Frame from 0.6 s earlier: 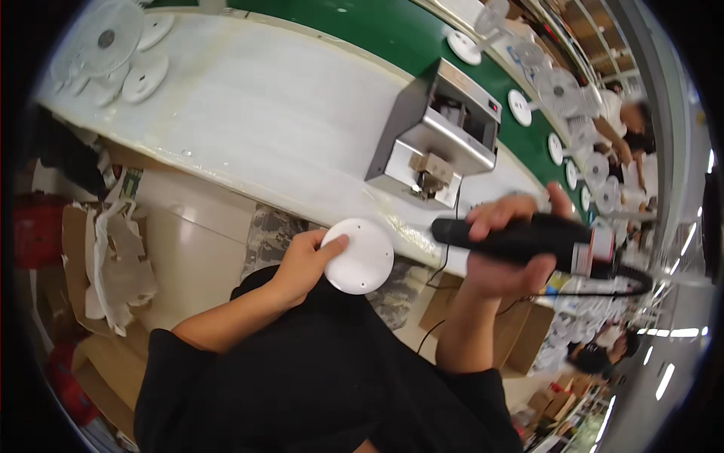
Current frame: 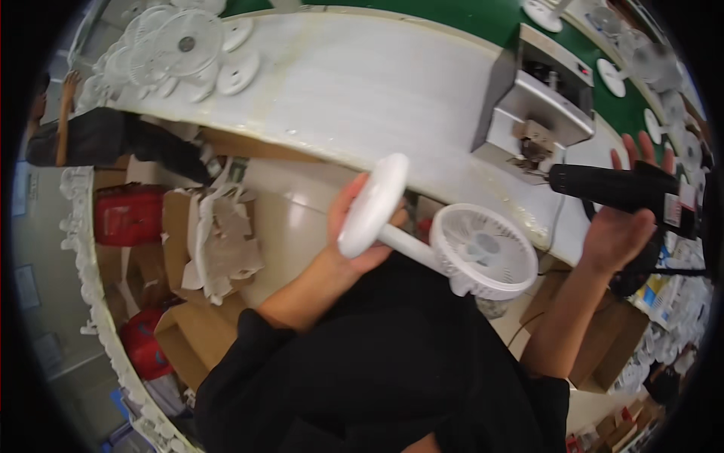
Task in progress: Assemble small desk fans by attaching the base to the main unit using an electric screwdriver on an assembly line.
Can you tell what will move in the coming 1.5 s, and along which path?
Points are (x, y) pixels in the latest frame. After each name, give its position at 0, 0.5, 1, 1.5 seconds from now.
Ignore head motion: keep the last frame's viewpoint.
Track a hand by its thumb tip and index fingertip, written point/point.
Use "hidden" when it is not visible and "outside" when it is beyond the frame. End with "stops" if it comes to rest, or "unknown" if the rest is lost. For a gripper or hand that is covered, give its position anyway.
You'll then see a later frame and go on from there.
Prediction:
small white desk fan: (430, 247) (417, 249) (436, 244) (402, 261)
black electric screwdriver: (624, 191) (605, 174) stops
left hand: (358, 178)/(380, 193) (353, 188)/(371, 200) (366, 209)/(400, 203) (379, 230)/(399, 222)
right hand: (650, 204)/(660, 145) (593, 244)/(586, 222) (473, 273)/(481, 256) (382, 306)/(415, 286)

